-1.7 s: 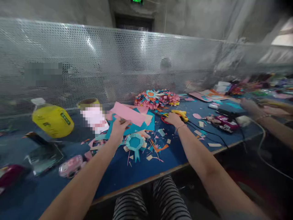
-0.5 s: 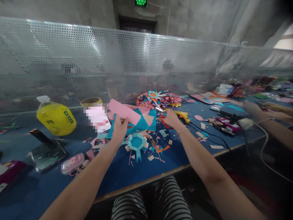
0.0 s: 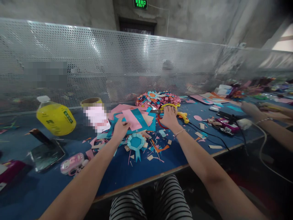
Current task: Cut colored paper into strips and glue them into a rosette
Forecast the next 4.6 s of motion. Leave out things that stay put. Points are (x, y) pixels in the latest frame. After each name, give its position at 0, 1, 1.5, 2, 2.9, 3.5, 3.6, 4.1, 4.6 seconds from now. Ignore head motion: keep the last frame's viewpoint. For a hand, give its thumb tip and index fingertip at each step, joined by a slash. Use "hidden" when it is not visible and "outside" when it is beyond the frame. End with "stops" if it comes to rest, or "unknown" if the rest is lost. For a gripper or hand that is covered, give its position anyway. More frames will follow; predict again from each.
red and yellow handled scissors: (160, 111) (156, 115) (154, 117) (161, 111) (158, 115) (158, 115) (158, 116) (161, 113) (160, 113)
long pink paper sheet: (131, 119) (131, 123) (128, 123) (125, 123) (124, 122) (142, 119) (146, 118) (149, 120) (149, 120)
left hand: (130, 123)/(126, 116) (137, 121)/(135, 122) (135, 121)/(134, 121) (132, 130)/(126, 124) (128, 130)/(123, 122) (137, 126)/(140, 117) (140, 127)/(144, 118) (143, 127)/(142, 121) (144, 128)/(141, 130)
right hand: (158, 117)/(163, 110) (148, 118)/(151, 115) (151, 121)/(152, 118) (162, 116)/(162, 113) (160, 118)/(159, 116) (150, 120)/(154, 117) (150, 121)/(154, 117) (152, 115)/(157, 114) (152, 116)/(157, 113)

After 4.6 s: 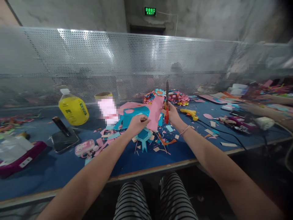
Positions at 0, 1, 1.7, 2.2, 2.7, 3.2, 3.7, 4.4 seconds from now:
red and yellow handled scissors: (167, 106) (157, 115) stops
long pink paper sheet: (155, 113) (127, 99) (130, 100) (130, 100) (131, 113) (133, 101) (130, 100) (130, 100)
left hand: (151, 120)/(148, 123) (137, 108)/(135, 108) (141, 109)/(138, 109) stops
right hand: (158, 108)/(164, 107) (152, 120)/(156, 116) (152, 119)/(157, 118) (151, 119)/(157, 118) (151, 120)/(157, 118) (151, 119)/(157, 118) (151, 120)/(157, 119) (151, 119)/(160, 121)

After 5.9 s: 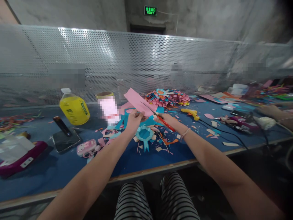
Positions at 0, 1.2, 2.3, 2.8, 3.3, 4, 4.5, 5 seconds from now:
long pink paper sheet: (138, 102) (136, 103) (142, 106) stops
left hand: (146, 111)/(144, 112) (141, 107)/(139, 110) (147, 110)/(144, 113) (146, 110)/(143, 112) (143, 109)/(141, 115) (145, 111)/(144, 116) stops

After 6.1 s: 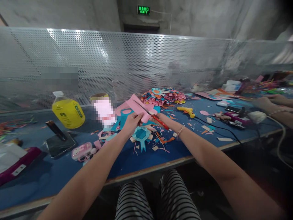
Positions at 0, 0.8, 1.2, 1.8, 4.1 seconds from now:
long pink paper sheet: (138, 108) (140, 108) (140, 109) (134, 107) (139, 118)
left hand: (145, 113)/(142, 118) (147, 113)/(143, 118) (149, 115)/(146, 119) (139, 108)/(138, 113) (139, 108)/(138, 114)
right hand: (147, 121)/(156, 122) (148, 116)/(154, 123) (148, 117)/(156, 124) (146, 121)/(155, 124) (148, 121)/(152, 127)

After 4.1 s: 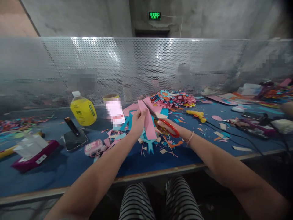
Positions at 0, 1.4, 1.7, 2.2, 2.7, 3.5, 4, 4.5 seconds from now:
red and yellow handled scissors: (158, 119) (160, 119) (159, 119) (158, 120) (160, 119) (159, 116) (168, 111) (160, 115)
long pink paper sheet: (147, 119) (150, 117) (150, 117) (150, 118) (153, 122) (156, 124) hidden hidden
left hand: (148, 109)/(147, 115) (149, 109)/(147, 114) (149, 109)/(146, 116) (150, 110)/(147, 116) (153, 114)/(150, 119) (156, 114)/(152, 120) unknown
right hand: (157, 122)/(160, 128) (154, 123)/(157, 127) (153, 123)/(158, 127) (153, 124)/(158, 129) (153, 121)/(159, 127) (155, 118)/(159, 126) (160, 117)/(166, 115) (163, 122)/(163, 119)

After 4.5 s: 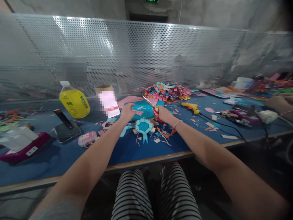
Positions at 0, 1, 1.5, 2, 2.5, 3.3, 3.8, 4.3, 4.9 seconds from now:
red and yellow handled scissors: (154, 108) (161, 103) (163, 99) (155, 109) (155, 109) (155, 109) (166, 95) (174, 105) (182, 102)
narrow pink paper strip: (151, 109) (151, 108) (142, 101) (139, 88) (137, 87) (149, 93) (135, 105) (131, 103) (133, 101)
right hand: (158, 114)/(157, 112) (152, 106)/(156, 106) (160, 102)/(162, 100) (151, 113)/(156, 112) (152, 113)/(155, 112) (150, 112)/(154, 113) (165, 100)/(169, 94) (174, 104)/(175, 99) (202, 133)/(195, 130)

